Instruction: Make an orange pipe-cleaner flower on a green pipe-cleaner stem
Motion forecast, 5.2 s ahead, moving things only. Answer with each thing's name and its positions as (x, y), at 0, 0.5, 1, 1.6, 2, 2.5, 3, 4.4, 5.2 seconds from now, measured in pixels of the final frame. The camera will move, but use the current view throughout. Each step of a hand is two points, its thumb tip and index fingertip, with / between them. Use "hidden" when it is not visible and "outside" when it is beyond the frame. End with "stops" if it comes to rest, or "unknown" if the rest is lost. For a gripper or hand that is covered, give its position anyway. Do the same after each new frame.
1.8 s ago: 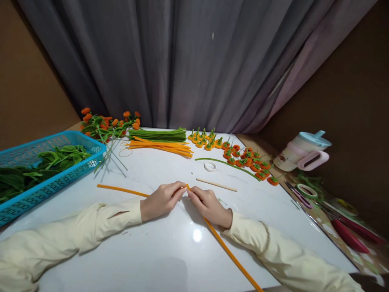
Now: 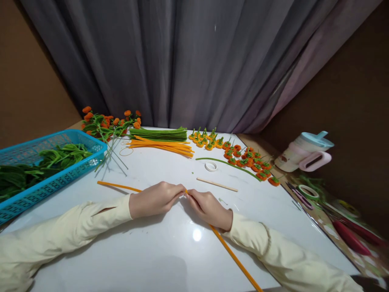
long orange pipe cleaner: (185, 192) (185, 194) (183, 198) (183, 201) (182, 202) (182, 201) (183, 201) (183, 201) (185, 207)
left hand: (182, 195)/(184, 197) (180, 198)/(183, 201) (177, 201)/(179, 207) (174, 201)/(176, 210) (173, 201)/(178, 208) (175, 202)/(177, 208) (176, 201)/(180, 207) (178, 203)/(176, 207) (179, 207)/(179, 211)
right hand: (188, 197)/(188, 202) (189, 199)/(187, 202) (190, 204)/(184, 204) (186, 206)/(183, 203) (186, 205)/(184, 203) (186, 206)/(186, 206) (189, 204)/(187, 207) (185, 207)/(186, 210) (187, 212)/(189, 219)

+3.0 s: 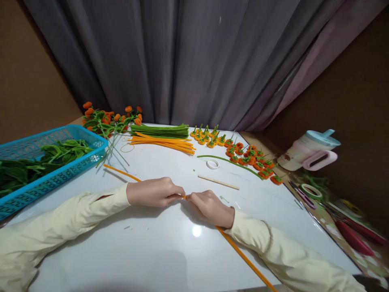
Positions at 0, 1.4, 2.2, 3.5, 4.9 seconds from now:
left hand: (178, 197)/(181, 204) (180, 199)/(178, 204) (181, 203)/(180, 207) (180, 198)/(183, 198) (186, 198)/(184, 208)
right hand: (191, 201)/(189, 204) (187, 204)/(188, 206) (189, 208)/(191, 215) (197, 206)/(190, 207) (192, 205)/(192, 203)

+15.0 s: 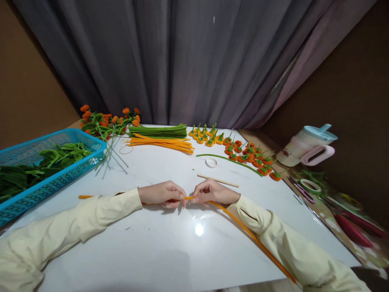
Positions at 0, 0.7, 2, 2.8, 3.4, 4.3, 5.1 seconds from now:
long orange pipe cleaner: (188, 198) (188, 198) (189, 198) (189, 199) (188, 198) (189, 197) (87, 192)
left hand: (188, 198)/(184, 207) (188, 198)/(185, 208) (186, 198)/(186, 208) (186, 200)/(187, 208) (183, 196)/(188, 209) (187, 196)/(184, 207) (183, 197)/(176, 202)

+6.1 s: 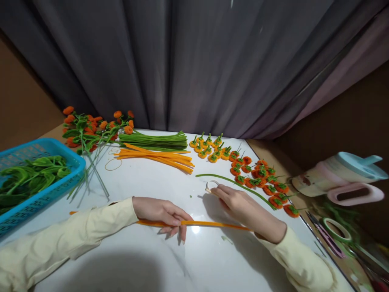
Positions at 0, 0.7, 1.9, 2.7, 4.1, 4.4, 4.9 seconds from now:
long orange pipe cleaner: (185, 222) (186, 217) (179, 213) (181, 212) (185, 216) (184, 215) (182, 214)
thin wooden stick: (228, 200) (212, 206) (205, 218) (207, 210) (207, 196) (207, 197) (206, 201)
left hand: (185, 223)/(196, 227) (183, 220)/(187, 221) (176, 221)/(177, 226) (178, 226)/(181, 219) (176, 230)/(184, 214) stops
right hand: (220, 199)/(210, 197) (207, 208)/(206, 205) (184, 211)/(191, 226) (183, 209)/(191, 223) (187, 197)/(190, 216) stops

